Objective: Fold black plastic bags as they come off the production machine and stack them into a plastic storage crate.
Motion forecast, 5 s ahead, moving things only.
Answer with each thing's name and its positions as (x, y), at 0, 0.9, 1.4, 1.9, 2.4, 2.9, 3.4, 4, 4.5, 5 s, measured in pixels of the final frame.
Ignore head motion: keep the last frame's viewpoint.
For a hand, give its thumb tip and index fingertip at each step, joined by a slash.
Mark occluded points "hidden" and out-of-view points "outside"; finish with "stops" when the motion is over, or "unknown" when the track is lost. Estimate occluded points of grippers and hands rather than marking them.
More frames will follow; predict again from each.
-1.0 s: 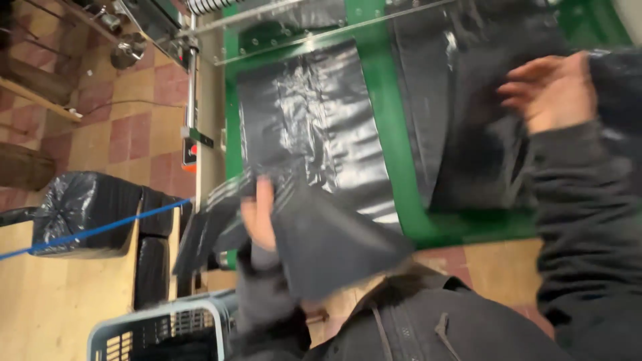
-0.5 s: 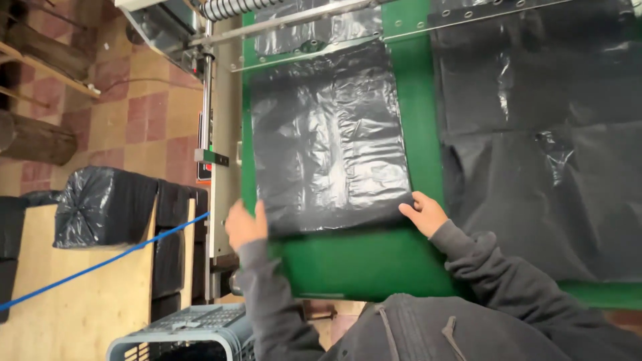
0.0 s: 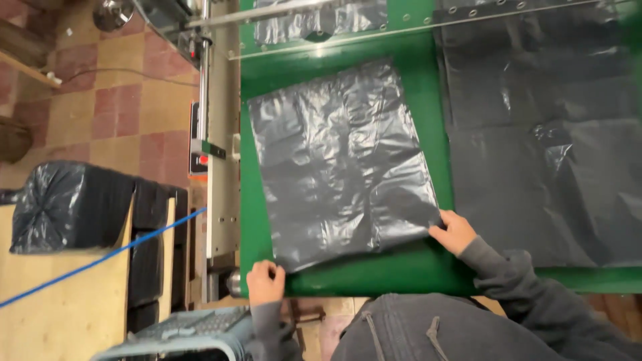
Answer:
small stack of black plastic bags: (341, 165) (335, 174) (342, 202) (370, 227) (387, 243) (392, 227) stops
large stack of black plastic bags: (547, 135) (547, 135) (547, 135) (547, 135) (547, 135) (534, 163) (544, 169) (486, 129) (490, 135) (515, 147)
left hand: (280, 269)/(273, 272) (284, 152)/(300, 146) (265, 194)/(262, 184) (349, 285)/(343, 283) (340, 245)/(328, 243) (454, 252)/(440, 246) (480, 258)/(457, 252) (431, 113)/(420, 119) (511, 103)/(502, 96) (418, 110)/(437, 116)
right hand: (429, 234)/(432, 221) (353, 104)/(352, 90) (420, 225)/(407, 221) (365, 285)/(354, 272) (435, 262)/(432, 259) (637, 266)/outside (617, 197)/(624, 185) (548, 43)/(565, 35) (523, 45)/(538, 32) outside/(630, 153)

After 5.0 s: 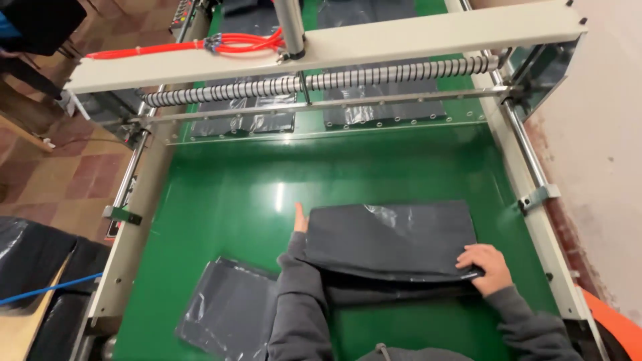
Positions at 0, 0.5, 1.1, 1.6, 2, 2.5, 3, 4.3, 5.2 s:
small stack of black plastic bags: (229, 309) (229, 309) (229, 309) (229, 309) (229, 309) (229, 309) (229, 309) (261, 319) outside
large stack of black plastic bags: (391, 246) (393, 257) (392, 268) (388, 266) (396, 259) (427, 279) (443, 293) outside outside
left hand: (308, 203)/(329, 209) (183, 275)/(170, 271) (146, 239)/(128, 226) (157, 262)/(150, 253) (341, 323)/(342, 291) (379, 345)/(372, 338) (397, 273)/(387, 273) (241, 292)/(228, 288) outside
right hand: (472, 275)/(458, 265) (458, 295)/(445, 274) (459, 315)/(454, 292) (452, 305)/(449, 290) (446, 288)/(443, 276) (419, 346)/(408, 313) (471, 330)/(467, 322) (312, 317)/(316, 310) outside

